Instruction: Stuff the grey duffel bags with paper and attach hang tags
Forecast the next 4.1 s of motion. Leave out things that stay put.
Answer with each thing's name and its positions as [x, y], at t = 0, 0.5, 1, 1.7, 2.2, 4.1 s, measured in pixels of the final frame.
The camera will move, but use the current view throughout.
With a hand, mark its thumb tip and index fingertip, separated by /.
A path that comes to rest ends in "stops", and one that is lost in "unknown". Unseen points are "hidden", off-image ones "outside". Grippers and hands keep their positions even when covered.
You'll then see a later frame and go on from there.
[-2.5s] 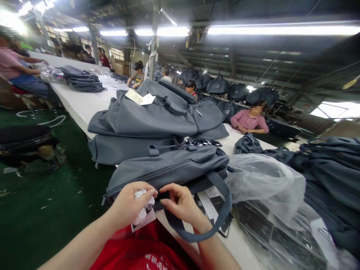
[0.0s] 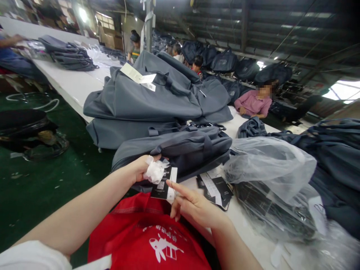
black and white hang tag set: [165, 184] [180, 182] [181, 177] [175, 189] [166, 194] [166, 194]
crumpled white paper: [155, 171] [154, 184] [151, 173] [80, 170] [83, 210] [124, 190]
left hand: [165, 156]/[169, 160] [165, 160]/[169, 163] [158, 152]/[158, 161] [102, 150]/[99, 152] [99, 194]/[97, 189] [132, 169]/[132, 169]
right hand: [177, 197]/[166, 182] [178, 199]/[168, 183] [185, 178]/[181, 177] [178, 194]/[176, 186] [205, 178]/[207, 176] [210, 149]/[211, 147]

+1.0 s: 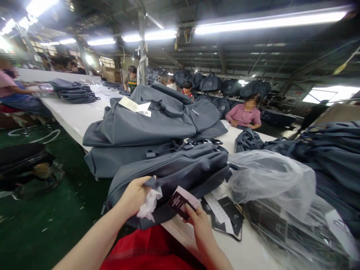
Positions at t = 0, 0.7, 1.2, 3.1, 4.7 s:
grey duffel bag: [169, 176] [170, 182] [170, 182] [173, 179] [162, 187]
black and white hang tag set: [183, 202] [178, 219] [168, 227] [168, 227] hidden
crumpled white paper: [150, 203] [73, 210] [71, 261] [121, 226] [99, 248]
left hand: [156, 179]/[157, 187] [98, 184]/[95, 185] [92, 237]/[90, 230] [130, 199]/[130, 199] [117, 208]/[113, 211]
right hand: [187, 204]/[183, 204] [181, 225]/[178, 216] [208, 202]/[210, 199] [209, 167]/[211, 164] [210, 221]/[205, 222]

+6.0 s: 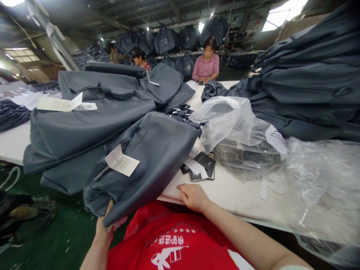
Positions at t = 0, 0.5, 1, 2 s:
right hand: [181, 192]/[177, 190] [185, 192]/[183, 195] [186, 192]/[181, 193] [169, 203]/[172, 215]

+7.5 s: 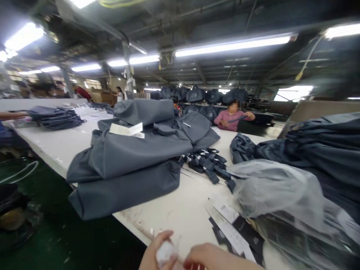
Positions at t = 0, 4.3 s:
crumpled white paper: [166, 254] [126, 233]
left hand: [174, 250]/[172, 228] [131, 223]/[126, 238]
right hand: outside/[183, 262] [167, 154]/[171, 160]

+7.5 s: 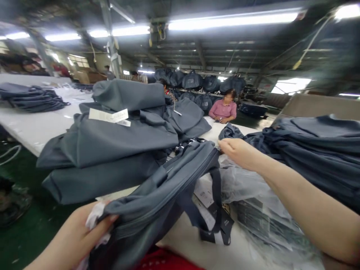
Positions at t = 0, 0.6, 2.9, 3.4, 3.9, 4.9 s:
crumpled white paper: hidden [91, 214] hidden hidden hidden outside
grey duffel bag: [160, 202] [154, 186] hidden hidden hidden [150, 190]
folded grey shoulder strap: hidden hidden [213, 163] [203, 143] [186, 111] [99, 226]
right hand: [217, 143]/[221, 154] outside/[104, 259] [218, 160]/[216, 165] unknown

